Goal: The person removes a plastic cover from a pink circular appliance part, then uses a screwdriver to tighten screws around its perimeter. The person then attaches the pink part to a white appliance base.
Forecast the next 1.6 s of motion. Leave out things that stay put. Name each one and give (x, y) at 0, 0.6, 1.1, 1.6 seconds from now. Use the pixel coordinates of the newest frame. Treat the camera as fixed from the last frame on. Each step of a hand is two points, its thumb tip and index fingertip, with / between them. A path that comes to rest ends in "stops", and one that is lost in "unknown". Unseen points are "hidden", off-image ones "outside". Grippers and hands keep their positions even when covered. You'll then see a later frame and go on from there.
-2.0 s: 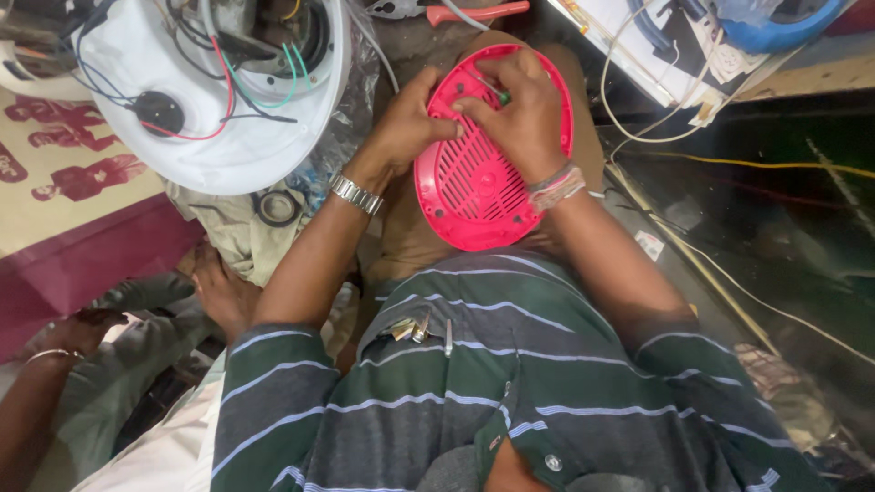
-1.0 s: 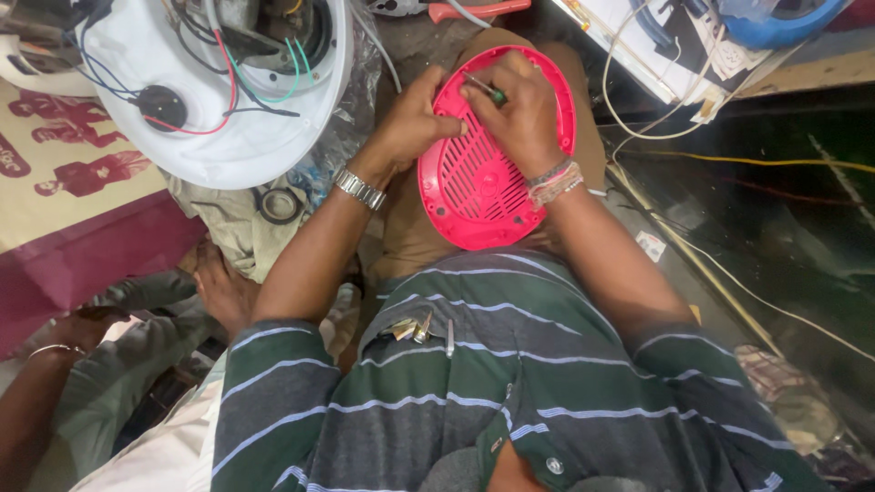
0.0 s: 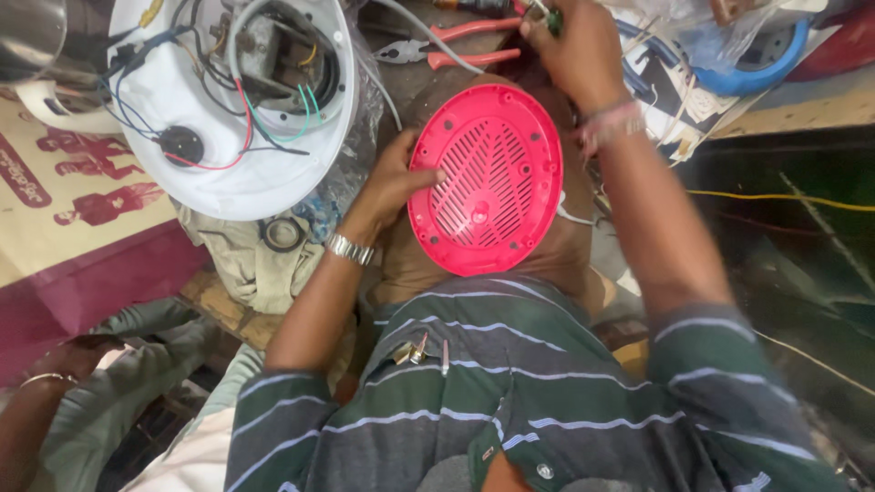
pink vented plastic cover: (485, 179) (492, 159) (615, 46) (444, 43)
white appliance base with motor and wires: (232, 96) (232, 96) (232, 96) (213, 158)
left hand: (444, 173)/(441, 138) (435, 148)/(440, 133) (414, 174)/(419, 133) (134, 220)/(111, 189)
right hand: (529, 27)/(542, 22) (564, 50)/(549, 27) (658, 109)/(665, 73) (516, 49)/(491, 33)

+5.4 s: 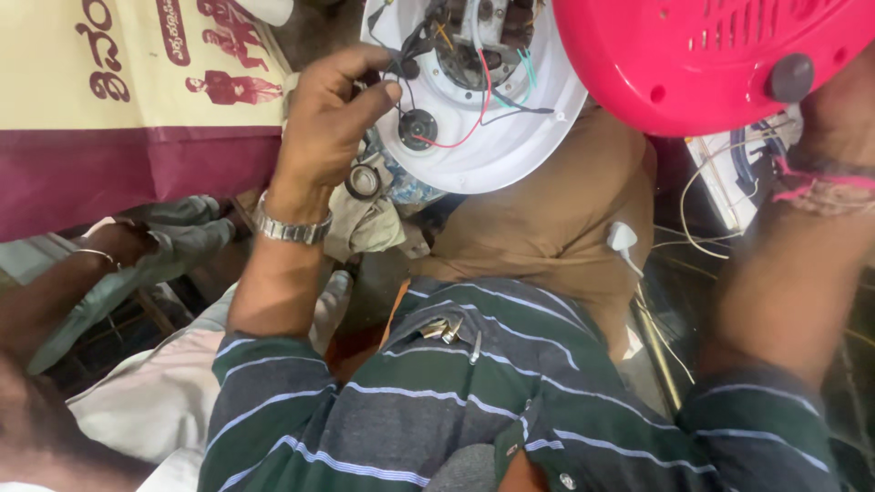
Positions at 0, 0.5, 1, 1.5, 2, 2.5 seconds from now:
pink vented plastic cover: (711, 21) (666, 33) (667, 34) (673, 32) (483, 53) (478, 47)
left hand: (396, 87)/(400, 69) (388, 55)/(369, 13) (427, 32)/(416, 36) (375, 74)/(366, 73) (324, 59)/(343, 16) (382, 71)/(338, 7)
right hand: outside (812, 1)/outside (811, 3)/outside (806, 4)/outside (605, 24)/outside (565, 11)/outside

